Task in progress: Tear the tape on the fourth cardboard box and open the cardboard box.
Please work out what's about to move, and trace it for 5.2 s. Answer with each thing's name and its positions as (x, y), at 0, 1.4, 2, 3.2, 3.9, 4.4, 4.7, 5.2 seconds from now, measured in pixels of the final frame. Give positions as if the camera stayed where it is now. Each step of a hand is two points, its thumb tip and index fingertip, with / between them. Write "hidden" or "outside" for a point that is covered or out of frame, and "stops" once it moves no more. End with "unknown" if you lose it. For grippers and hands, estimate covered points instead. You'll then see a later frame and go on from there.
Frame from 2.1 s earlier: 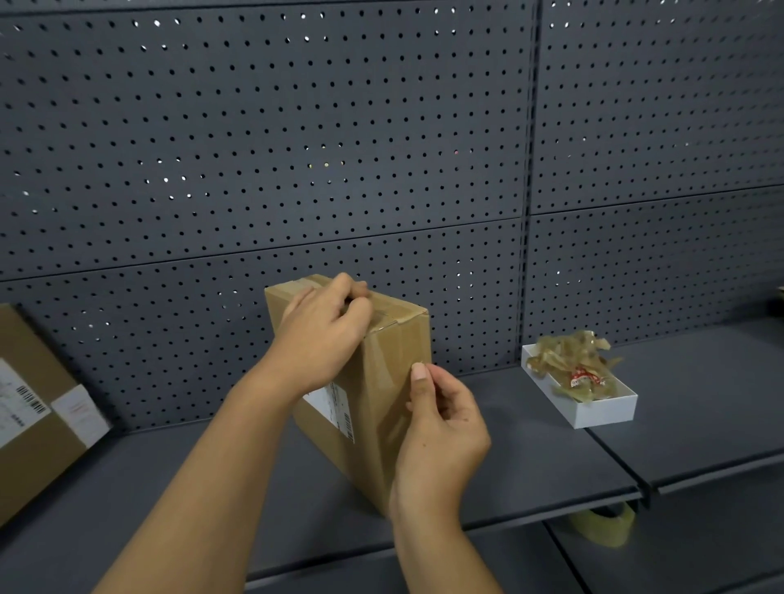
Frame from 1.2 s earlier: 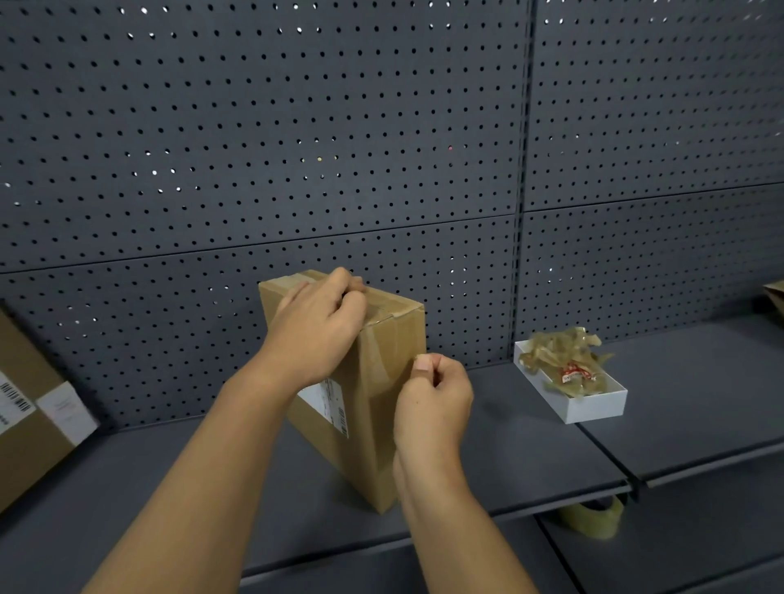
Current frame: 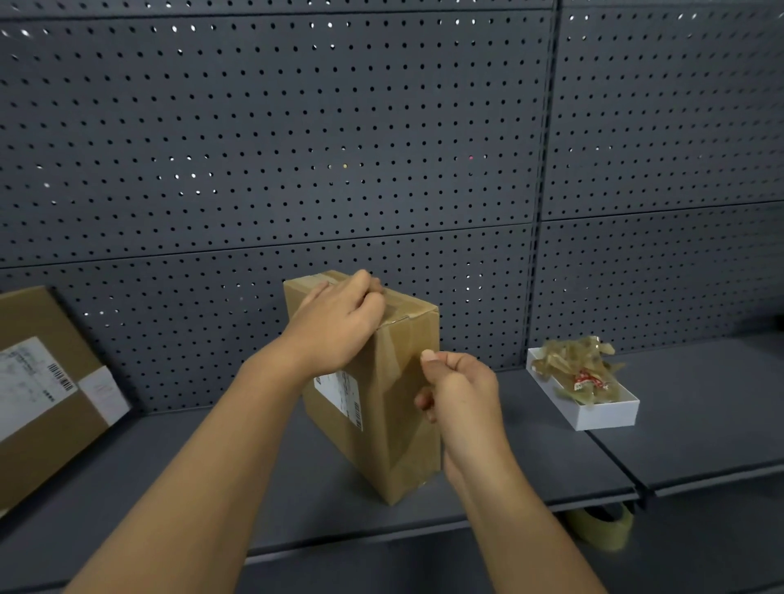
brown cardboard box with white shipping label: (364, 386) (366, 386) (365, 386) (370, 385) (375, 386) (371, 389) (366, 392) (394, 393)
strip of brown packing tape: (409, 327) (412, 327) (409, 320) (396, 267) (403, 266) (339, 253) (321, 249) (318, 260)
left hand: (373, 290)/(380, 302) (371, 285)/(377, 298) (378, 289)/(386, 301) (377, 292)/(390, 287) (371, 269)/(375, 273) (315, 256)/(329, 266) (316, 258)/(323, 252) (303, 267)/(310, 274)
right hand: (432, 352)/(423, 362) (428, 348)/(430, 378) (423, 328)/(436, 364) (412, 216)/(419, 249) (360, 314)/(421, 275) (394, 318)/(427, 270) (409, 314)/(403, 281) (395, 329)/(408, 280)

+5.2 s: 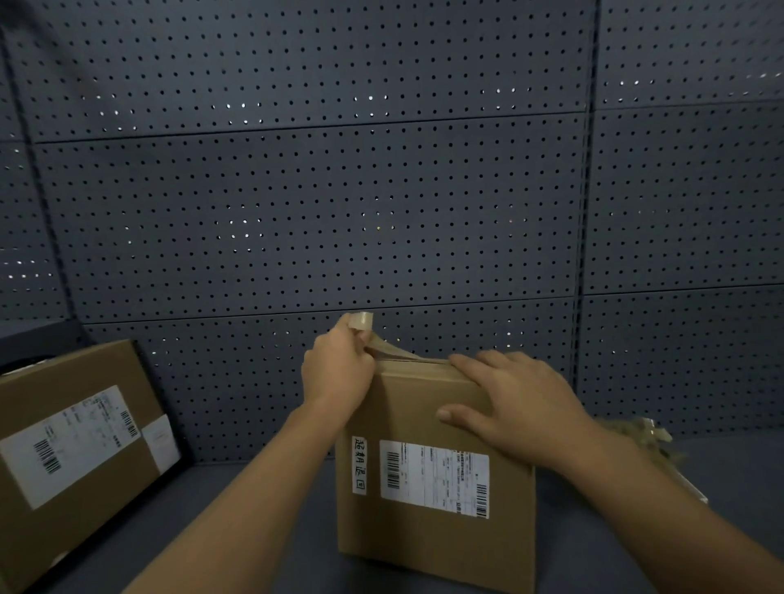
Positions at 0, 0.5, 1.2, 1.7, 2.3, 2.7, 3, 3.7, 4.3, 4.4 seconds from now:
strip of brown packing tape: (366, 331) (294, 339) (319, 329) (339, 321) (460, 327) (565, 337) (608, 433) hidden hidden hidden
left hand: (352, 337)/(358, 344) (292, 350)/(301, 336) (331, 365)/(346, 387) (338, 321)/(346, 321) (464, 337)/(484, 286) (484, 354)/(496, 344) (489, 358)/(499, 355) (502, 372)/(488, 368) (424, 377)/(398, 376) (424, 382)/(387, 371)
right hand: (438, 405)/(450, 354) (442, 419)/(450, 358) (444, 371)/(457, 381) (453, 356)/(451, 362) (471, 325)/(468, 315) (580, 336)/(582, 329) (635, 426)/(636, 446) (561, 370)/(555, 377) (500, 375)/(475, 368) (515, 379)/(486, 369)

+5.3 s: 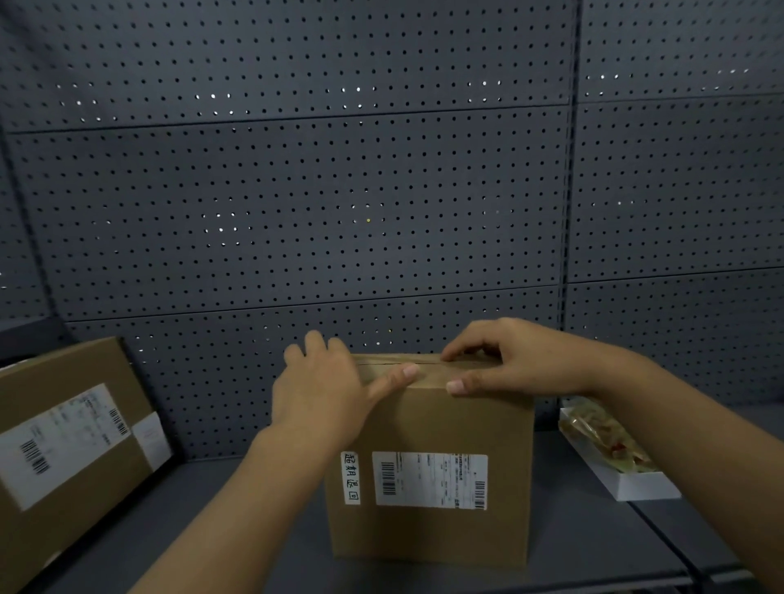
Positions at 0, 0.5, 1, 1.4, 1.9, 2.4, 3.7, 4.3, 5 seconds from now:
left hand: (417, 369)/(339, 353) (419, 377)/(352, 371) (470, 387)/(421, 371) (466, 397)/(428, 370) (467, 393)/(429, 372) (480, 369)/(435, 371) (458, 349)/(452, 357) (487, 357)/(480, 360) (466, 341)/(469, 353)
right hand: (450, 385)/(438, 355) (457, 389)/(441, 353) (460, 382)/(451, 365) (463, 367)/(453, 352) (459, 357)/(455, 359) (472, 359)/(470, 359) (475, 361)/(473, 368) (522, 351)/(504, 359) (505, 358)/(503, 359)

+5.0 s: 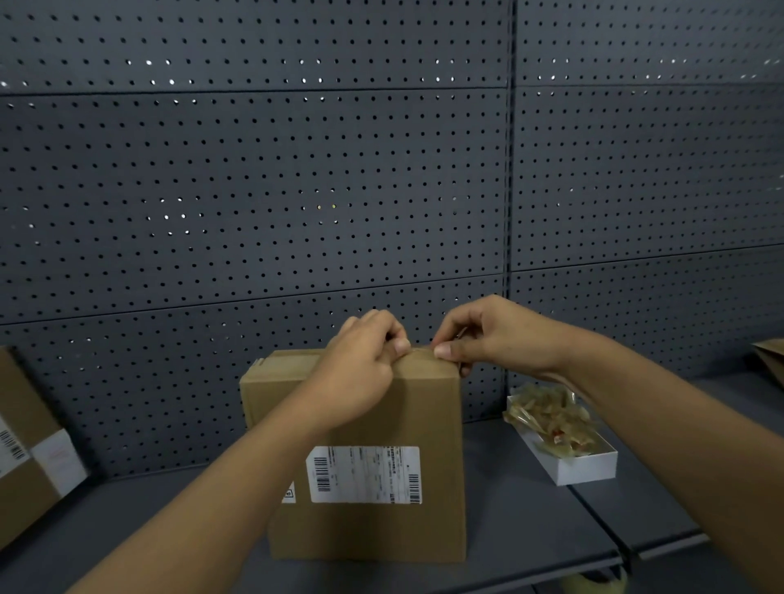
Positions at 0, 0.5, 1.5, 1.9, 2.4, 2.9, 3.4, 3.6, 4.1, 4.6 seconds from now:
brown cardboard box with white shipping label: (359, 456) (360, 454) (364, 455) (362, 456) (360, 457) (362, 454) (368, 450) (368, 448) (373, 443) (375, 442)
left hand: (400, 336)/(403, 348) (390, 341)/(400, 354) (429, 347)/(418, 360) (438, 367)/(413, 366) (438, 369)/(415, 354) (441, 357)/(424, 357) (448, 344)/(447, 347) (442, 341)/(445, 343) (417, 343)/(433, 351) (420, 332)/(431, 357)
right hand: (439, 352)/(438, 353) (436, 349)/(434, 352) (429, 354)/(434, 350) (433, 358)/(430, 348) (419, 363)/(424, 350) (443, 355)/(439, 349) (449, 348)/(456, 351) (452, 347)/(459, 353) (455, 352)/(450, 354) (450, 352)/(449, 355)

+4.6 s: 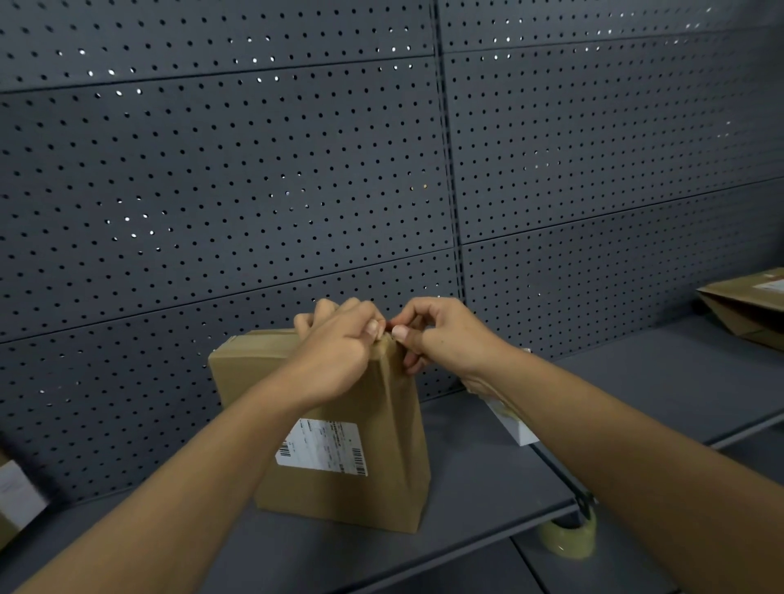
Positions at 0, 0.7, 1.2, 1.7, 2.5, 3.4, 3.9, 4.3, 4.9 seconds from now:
brown cardboard box with white shipping label: (327, 430) (332, 426) (331, 415) (311, 414) (312, 411) (318, 419) (319, 422) stops
left hand: (363, 315)/(376, 338) (384, 317)/(383, 327) (368, 323)/(380, 306) (310, 334)/(314, 327) (313, 331)/(326, 324) (346, 330)/(340, 330) (346, 332)/(340, 329) (348, 334)/(341, 329) (341, 343)/(338, 323)
right hand: (397, 331)/(395, 335) (406, 354)/(407, 346) (390, 329)/(389, 318) (351, 349)/(365, 327) (333, 321)/(345, 327) (341, 308)/(350, 330) (339, 309)/(356, 312) (343, 304)/(352, 315) (312, 302)/(356, 330)

